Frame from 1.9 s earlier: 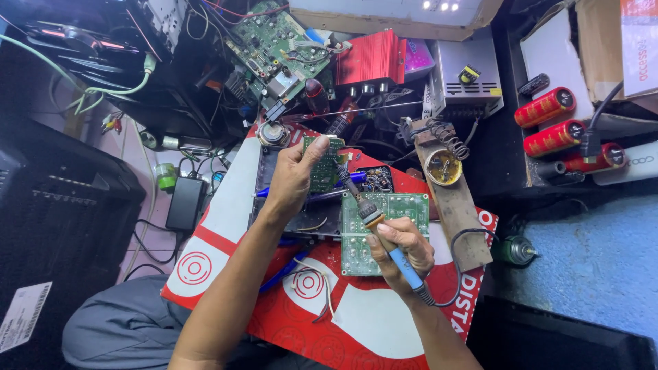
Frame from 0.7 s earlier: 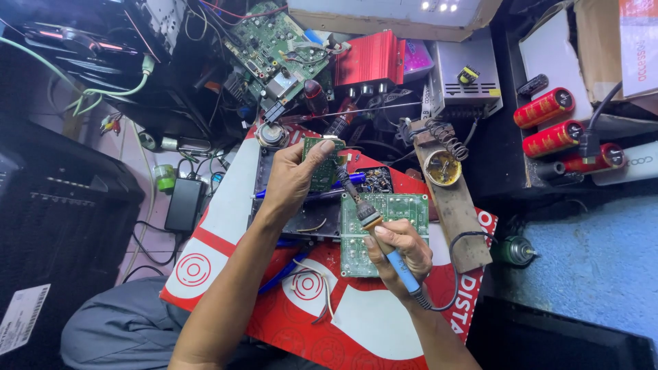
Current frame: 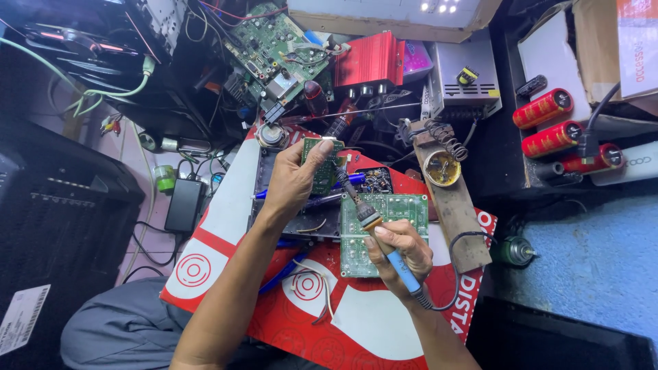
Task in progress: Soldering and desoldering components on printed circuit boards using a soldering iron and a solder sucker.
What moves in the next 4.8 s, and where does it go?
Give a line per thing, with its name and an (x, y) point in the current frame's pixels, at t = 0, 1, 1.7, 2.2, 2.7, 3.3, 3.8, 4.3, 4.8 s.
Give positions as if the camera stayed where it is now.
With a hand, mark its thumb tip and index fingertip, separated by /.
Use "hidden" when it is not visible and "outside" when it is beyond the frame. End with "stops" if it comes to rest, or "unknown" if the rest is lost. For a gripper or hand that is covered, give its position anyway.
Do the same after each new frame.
right hand: (367, 237)/(375, 231) (367, 237)/(375, 229) (368, 237)/(376, 230) (367, 237)/(375, 230) (368, 236)/(377, 229) (366, 237)/(374, 230) (361, 240)/(366, 232) (358, 240)/(359, 234) (356, 240)/(361, 232)

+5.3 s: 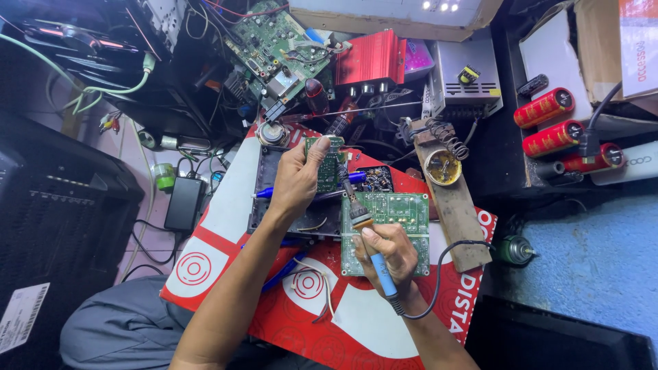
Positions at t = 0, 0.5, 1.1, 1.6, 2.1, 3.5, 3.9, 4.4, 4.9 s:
left hand: (325, 133)/(336, 148) (320, 135)/(330, 150) (318, 140)/(327, 154) (313, 136)/(328, 151) (322, 134)/(335, 148) (318, 138)/(329, 151) (312, 139)/(324, 151) (311, 142)/(325, 156) (317, 140)/(330, 154)

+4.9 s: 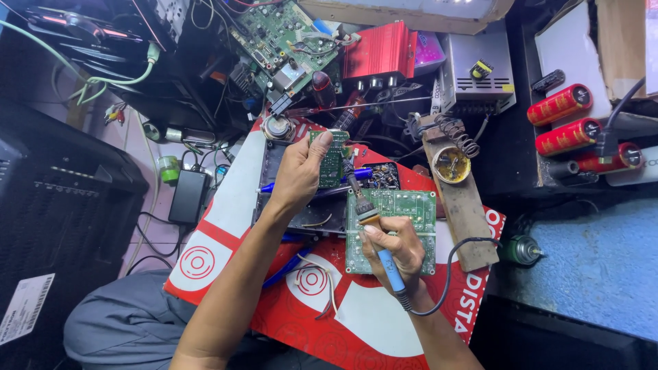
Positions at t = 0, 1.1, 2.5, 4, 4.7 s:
right hand: (364, 235)/(365, 230) (375, 229)/(385, 222) (367, 233)/(370, 226) (365, 233)/(373, 222) (362, 235)/(369, 226)

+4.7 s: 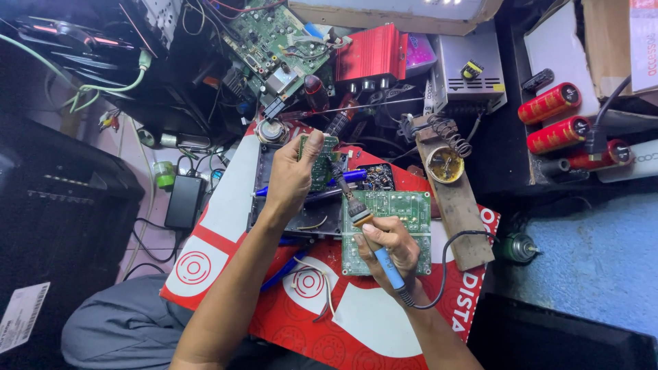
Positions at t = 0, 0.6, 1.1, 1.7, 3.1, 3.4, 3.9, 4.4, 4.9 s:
left hand: (313, 136)/(323, 150) (323, 139)/(329, 149) (322, 135)/(330, 148) (305, 124)/(334, 142) (293, 129)/(323, 146) (293, 128)/(321, 142) (297, 130)/(304, 125) (297, 129)/(307, 127) (294, 129)/(323, 142)
right hand: (357, 237)/(364, 228) (358, 237)/(364, 228) (357, 238)/(362, 230) (356, 238)/(358, 231) (364, 234)/(369, 226) (374, 231)/(381, 223) (367, 235)/(373, 227) (357, 238)/(361, 231) (357, 237)/(355, 232)

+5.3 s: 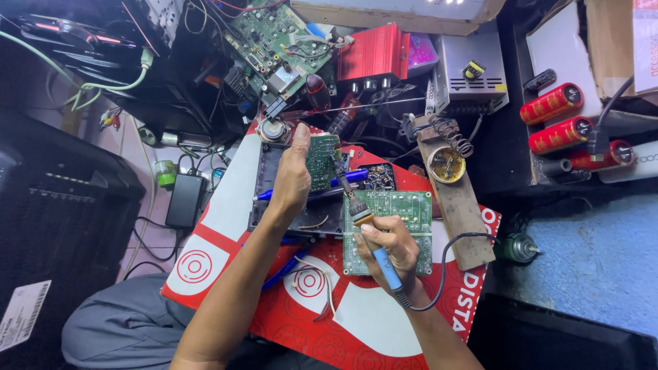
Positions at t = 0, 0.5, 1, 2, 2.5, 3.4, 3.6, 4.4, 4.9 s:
left hand: (296, 131)/(327, 146) (304, 121)/(342, 151) (303, 122)/(336, 149) (303, 123)/(335, 148) (308, 123)/(338, 151) (306, 125)/(335, 156) (306, 125)/(335, 158) (308, 126)/(338, 148) (302, 128)/(329, 151)

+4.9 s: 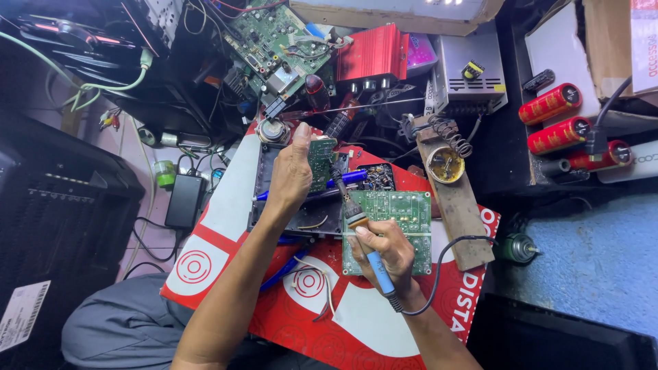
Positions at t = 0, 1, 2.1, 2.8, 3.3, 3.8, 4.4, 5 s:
soldering iron with blue and orange handle: (364, 228) (364, 228) (362, 228) (365, 227) (364, 227) (365, 227) (370, 228) (402, 221)
left hand: (301, 129)/(328, 152) (315, 130)/(337, 153) (304, 118)/(338, 145) (302, 121)/(334, 148) (301, 120)/(330, 141) (307, 119)/(336, 143) (302, 121)/(335, 145) (350, 160)/(354, 146)
right hand: (352, 239)/(356, 231) (353, 239)/(357, 231) (351, 240)/(352, 231) (354, 239)/(357, 230) (353, 238)/(355, 230) (352, 238)/(356, 228) (359, 241)/(365, 231) (377, 238)/(383, 220)

